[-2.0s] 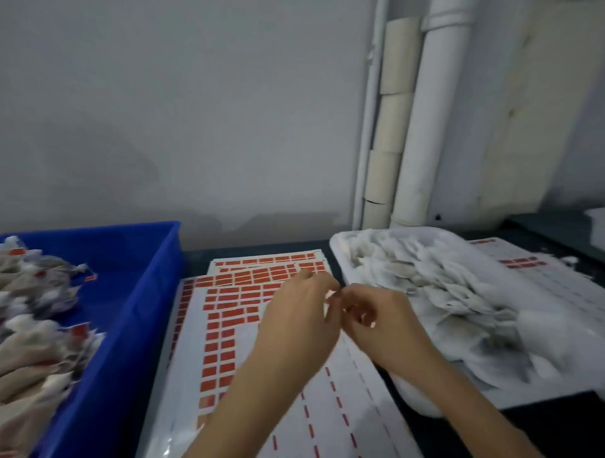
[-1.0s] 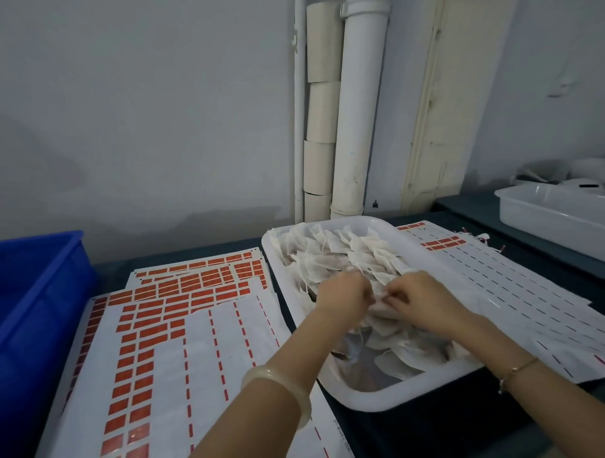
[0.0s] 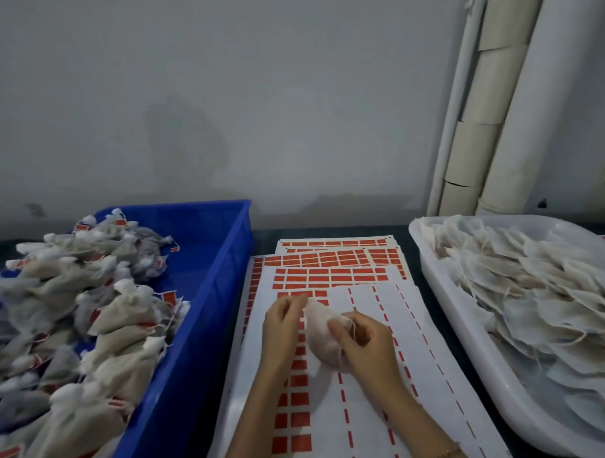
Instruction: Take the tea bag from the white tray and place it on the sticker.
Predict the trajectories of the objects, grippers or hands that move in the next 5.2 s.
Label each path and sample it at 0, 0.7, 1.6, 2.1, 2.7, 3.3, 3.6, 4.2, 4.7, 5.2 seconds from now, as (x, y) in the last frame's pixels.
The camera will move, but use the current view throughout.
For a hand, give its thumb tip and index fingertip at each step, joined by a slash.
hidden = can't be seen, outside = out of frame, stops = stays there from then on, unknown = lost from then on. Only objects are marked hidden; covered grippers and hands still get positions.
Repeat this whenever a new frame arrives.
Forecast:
white drawstring tea bag: (324, 333) (319, 347) (319, 340) (334, 348) (317, 311) (318, 312) (324, 318) (330, 323) (328, 329) (324, 329)
left hand: (310, 287)/(311, 301) (334, 311)/(328, 307) (324, 304)/(329, 311) (343, 324)/(352, 325) (316, 298)/(326, 293) (325, 313)/(325, 307) (331, 315)/(335, 302) (339, 318)/(337, 305) (330, 312)/(335, 313) (325, 309)/(328, 308)
right hand: (325, 319)/(327, 322) (337, 322)/(340, 309) (362, 308)/(363, 309) (386, 291)/(373, 284) (382, 306)/(380, 308) (335, 330)/(335, 331) (331, 324)/(324, 318) (344, 315)/(341, 306) (344, 313)/(347, 304) (343, 323)/(338, 318)

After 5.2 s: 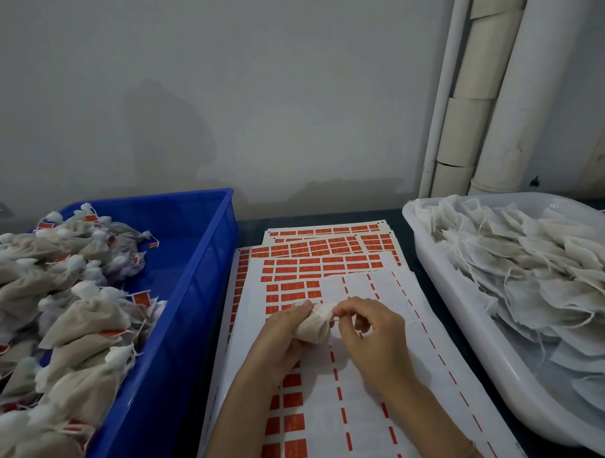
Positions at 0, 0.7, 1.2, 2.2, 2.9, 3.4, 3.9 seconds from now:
white drawstring tea bag: (316, 323) (328, 324) (322, 329) (315, 326) (303, 325) (293, 300) hidden
left hand: (316, 301)/(319, 299) (323, 302)/(334, 301) (333, 308)/(340, 305) (332, 284)/(347, 297) (317, 302)/(318, 319) (303, 282)/(306, 286) (315, 290)/(308, 267)
right hand: (336, 315)/(330, 310) (332, 321)/(336, 303) (327, 322)/(328, 304) (340, 310)/(342, 306) (342, 312)/(345, 309) (330, 286)/(327, 278) (314, 302)/(317, 274)

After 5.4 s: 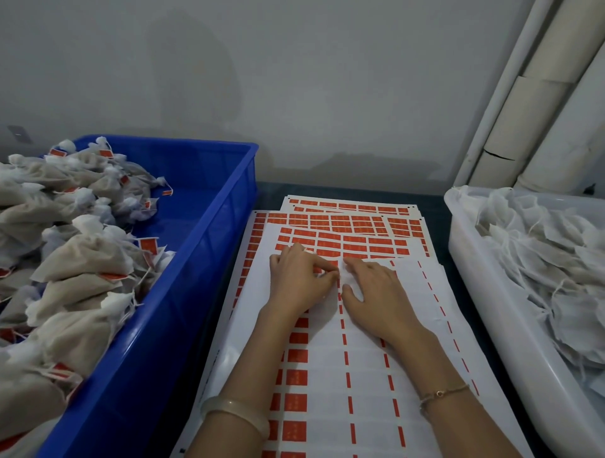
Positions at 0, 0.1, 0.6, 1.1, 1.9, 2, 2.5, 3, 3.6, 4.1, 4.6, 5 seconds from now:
white drawstring tea bag: hidden hidden hidden hidden (315, 273) (318, 275) (319, 265) (321, 267) (311, 266) stops
red sticker label: (326, 271) (326, 271) (327, 266) (284, 244) (380, 271) (368, 275) (375, 262) (353, 263) (347, 271) (345, 268) (342, 258) (346, 261)
left hand: (336, 267)/(331, 260) (336, 266)/(331, 260) (331, 258)/(325, 254) (295, 230)/(290, 229) (323, 230)/(326, 220) (326, 231)/(333, 221) (350, 258)/(348, 259) (362, 267)/(358, 266) (348, 261)/(344, 259) (343, 257)/(341, 259) (336, 249)/(336, 251) (339, 252)/(336, 258)
right hand: (339, 281)/(347, 254) (338, 281)/(347, 253) (339, 281)/(347, 254) (338, 280)/(346, 255) (378, 256)/(367, 252) (367, 262)/(352, 262) (379, 253)/(353, 259) (357, 255)/(357, 255) (354, 258)/(354, 257) (351, 257)/(352, 250) (348, 267)/(343, 266) (357, 257)/(353, 251)

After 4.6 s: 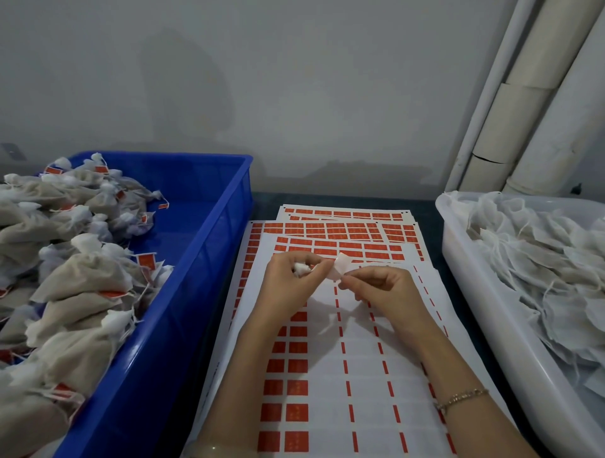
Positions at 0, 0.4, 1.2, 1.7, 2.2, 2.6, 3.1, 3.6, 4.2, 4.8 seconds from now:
white drawstring tea bag: (302, 271) (304, 274) (306, 276) (306, 278) (307, 295) (307, 299) (306, 298) (309, 284) (320, 281) (237, 207)
left hand: (332, 257)/(332, 259) (335, 260)/(332, 267) (339, 266)/(337, 269) (339, 265)/(339, 267) (334, 262)/(333, 273) (327, 257)/(323, 266) (326, 258)/(321, 262) (340, 262)/(337, 265) (330, 270)/(327, 254) (238, 195)/(226, 175)
right hand: (344, 275)/(339, 274) (352, 265)/(349, 259) (348, 268)/(351, 258) (349, 261)/(352, 250) (348, 265)/(349, 254) (340, 273)/(340, 258) (335, 278)/(335, 258) (341, 270)/(343, 263) (335, 274)/(336, 258) (234, 207)/(225, 198)

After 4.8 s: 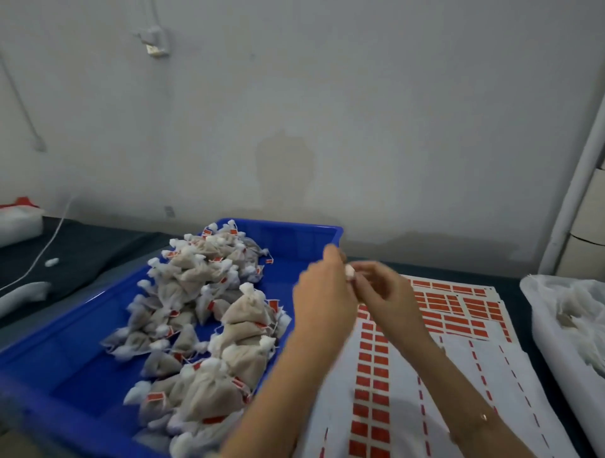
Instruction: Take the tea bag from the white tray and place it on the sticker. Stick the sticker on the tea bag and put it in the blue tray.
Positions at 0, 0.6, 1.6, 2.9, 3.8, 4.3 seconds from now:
white drawstring tea bag: (349, 276) (284, 295) hidden hidden hidden hidden
white drawstring tea bag: hidden hidden outside (504, 348) (403, 376) (403, 382)
left hand: (349, 267)/(343, 254) (288, 285)/(288, 274) outside (520, 302)/(519, 312) (423, 344)/(410, 337) (415, 347)/(419, 356)
right hand: (347, 275)/(343, 270) (278, 279)/(288, 276) outside (531, 304)/(526, 303) (418, 352)/(416, 344) (423, 354)/(424, 348)

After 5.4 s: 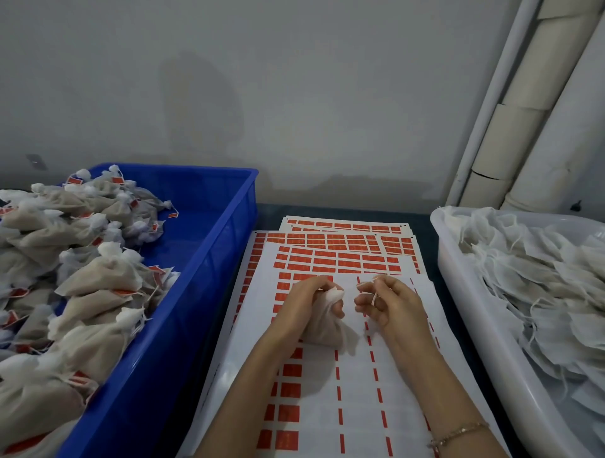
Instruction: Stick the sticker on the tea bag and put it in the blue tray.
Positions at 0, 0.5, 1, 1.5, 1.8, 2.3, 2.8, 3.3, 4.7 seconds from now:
white drawstring tea bag: (325, 319) (354, 307) (346, 291) (316, 275) (321, 283) (336, 280) (335, 289) (332, 296) (331, 301)
left hand: (327, 286)/(332, 286) (356, 287)/(372, 299) (348, 277)/(362, 275) (329, 272)/(325, 262) (329, 288)/(328, 278) (347, 292)/(348, 278) (328, 292)/(327, 274) (332, 276)/(332, 274) (335, 281)/(342, 278)
right hand: (374, 279)/(368, 279) (410, 260)/(397, 250) (392, 272)/(387, 270) (347, 294)/(347, 294) (336, 297)/(334, 296) (335, 289)/(337, 283) (357, 277)/(355, 273) (343, 284)/(348, 275) (343, 300)/(344, 291)

